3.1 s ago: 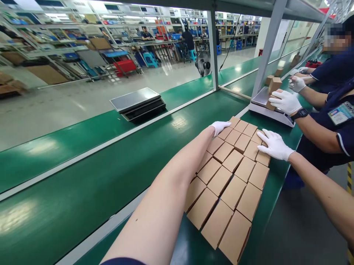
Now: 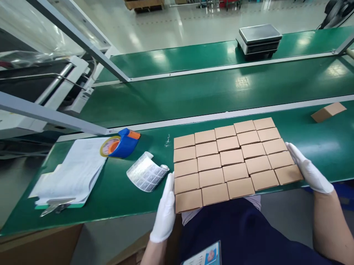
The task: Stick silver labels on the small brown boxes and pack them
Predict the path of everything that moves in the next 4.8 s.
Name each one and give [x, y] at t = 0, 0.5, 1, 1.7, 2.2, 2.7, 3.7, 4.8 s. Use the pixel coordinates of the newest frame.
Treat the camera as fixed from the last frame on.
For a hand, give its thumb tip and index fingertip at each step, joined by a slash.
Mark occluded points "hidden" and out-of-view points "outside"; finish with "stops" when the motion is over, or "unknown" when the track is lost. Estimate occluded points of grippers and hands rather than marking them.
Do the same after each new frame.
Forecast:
sheet of silver labels: [147, 173] [147, 173] [147, 173] [153, 172] [135, 189] [134, 187] [154, 183] [140, 182]
right hand: [306, 157]/[290, 142] [301, 152]/[290, 140] [242, 189]/[237, 171] [173, 212]/[167, 195] [130, 180]/[127, 174] [133, 180]/[134, 176] [151, 172]/[158, 172] [139, 174]/[96, 170]

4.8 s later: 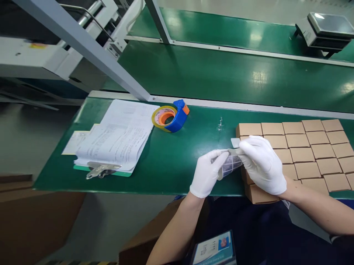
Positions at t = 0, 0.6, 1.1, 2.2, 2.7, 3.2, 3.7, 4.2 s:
sheet of silver labels: [230, 163] [228, 160] [216, 155] stops
small silver label: hidden [244, 142] [249, 129] stops
small silver label: hidden [242, 128] [249, 113] [263, 133] [251, 143] stops
small silver label: [235, 143] [248, 120] [250, 107] hidden hidden [270, 131] [256, 158] [254, 159]
left hand: [229, 152]/[230, 155] [227, 153]/[228, 148] [209, 143]/[209, 143] [209, 144]/[208, 143] stops
right hand: [242, 155]/[238, 143] [251, 139]/[249, 121] [254, 124]/[252, 109] [269, 129]/[265, 122] [257, 140]/[252, 130] [269, 139]/[271, 134] [258, 156]/[259, 161] [256, 157]/[257, 162]

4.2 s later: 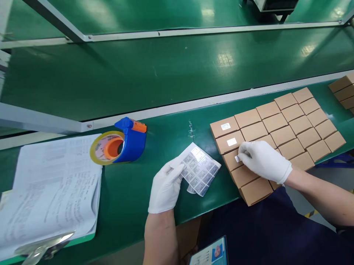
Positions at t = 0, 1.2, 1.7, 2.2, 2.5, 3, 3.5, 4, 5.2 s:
sheet of silver labels: [198, 169] [205, 207] [211, 199] [215, 195] [216, 202] [209, 206] [200, 180] [193, 172] [195, 171]
small silver label: hidden hidden hidden hidden hidden hidden [257, 172] [249, 173] [248, 171]
small silver label: hidden hidden hidden hidden hidden [199, 180] [256, 153] hidden [259, 189]
small silver label: hidden hidden hidden [224, 182] [214, 168] [202, 177] [257, 150] hidden hidden
left hand: [184, 164]/[182, 157] [208, 209]/[205, 199] [209, 200]/[208, 195] [207, 186]/[209, 180] [213, 188]/[216, 183] [224, 200]/[222, 184] [189, 180]/[186, 170] [179, 169]/[176, 162] [180, 170]/[177, 162]
right hand: [240, 156]/[242, 161] [216, 202]/[209, 195] [219, 190]/[223, 184] [237, 177]/[228, 181] [230, 181]/[214, 175] [220, 188]/[206, 187] [263, 168]/[259, 148] [256, 168]/[246, 152] [265, 186]/[259, 177]

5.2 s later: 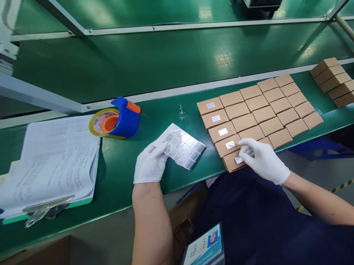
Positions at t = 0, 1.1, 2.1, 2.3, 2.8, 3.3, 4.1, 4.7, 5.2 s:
sheet of silver labels: [183, 146] [182, 146] [183, 147] [192, 152] [183, 162] [192, 162] [200, 157] [191, 162] [190, 147]
small silver label: hidden hidden hidden hidden hidden hidden hidden [177, 142] [258, 109]
small silver label: hidden hidden hidden hidden hidden hidden [195, 123] [182, 132] [259, 102]
left hand: [167, 143]/[165, 138] [169, 142]/[166, 138] [171, 143]/[164, 138] [184, 153]/[174, 148] [184, 167]/[173, 152] [189, 158]/[191, 157] [196, 146]/[203, 150] [204, 155]/[205, 148] [179, 140]/[176, 140]
right hand: [242, 154]/[237, 147] [267, 142]/[268, 146] [274, 131]/[279, 135] [232, 136]/[228, 127] [191, 158]/[188, 155] [196, 152]/[203, 152] [213, 140]/[194, 126] [201, 150]/[182, 134] [262, 119]/[259, 103]

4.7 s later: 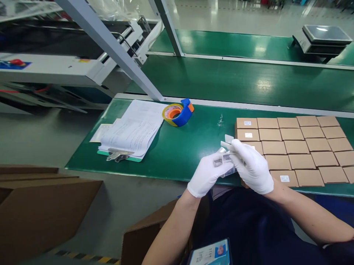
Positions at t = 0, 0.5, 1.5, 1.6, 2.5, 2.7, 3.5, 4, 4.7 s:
sheet of silver labels: [224, 163] [222, 151] [212, 148] [212, 148] [209, 150] [210, 149] [209, 150] [210, 150] [222, 158]
small silver label: hidden [287, 157] [279, 161] stops
small silver label: [224, 144] [292, 141] hidden hidden [275, 145] stops
small silver label: [228, 138] [293, 135] hidden hidden [272, 136] [268, 136] [268, 135] stops
left hand: [235, 162]/[236, 157] [218, 143]/[213, 141] [205, 137]/[205, 133] [205, 136]/[204, 133] [200, 137]/[201, 134] [201, 137]/[202, 134] [199, 135]/[200, 135] [203, 138]/[201, 137] [216, 157]/[210, 145]
right hand: [234, 157]/[233, 140] [295, 151]/[296, 136] [284, 157]/[281, 140] [290, 155]/[293, 138] [280, 142]/[274, 137] [275, 144]/[270, 138] [272, 131]/[271, 135] [271, 133]/[276, 134] [229, 153]/[226, 144]

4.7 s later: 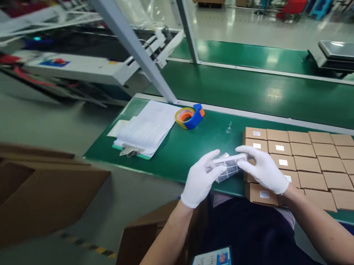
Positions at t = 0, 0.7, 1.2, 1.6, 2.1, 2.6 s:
sheet of silver labels: [229, 166] [232, 172] [238, 168] [242, 169] [236, 169] [238, 158]
small silver label: hidden hidden hidden [253, 143] [244, 143] [276, 123]
left hand: [224, 165]/[218, 152] [234, 169]/[233, 168] [236, 161]/[235, 161] [242, 160]/[241, 161] [244, 166]/[246, 165] [239, 149]/[237, 147]
right hand: [237, 162]/[234, 153] [239, 167]/[243, 169] [257, 160]/[251, 160] [257, 161]/[253, 146] [247, 163]/[251, 146] [276, 143]/[279, 124]

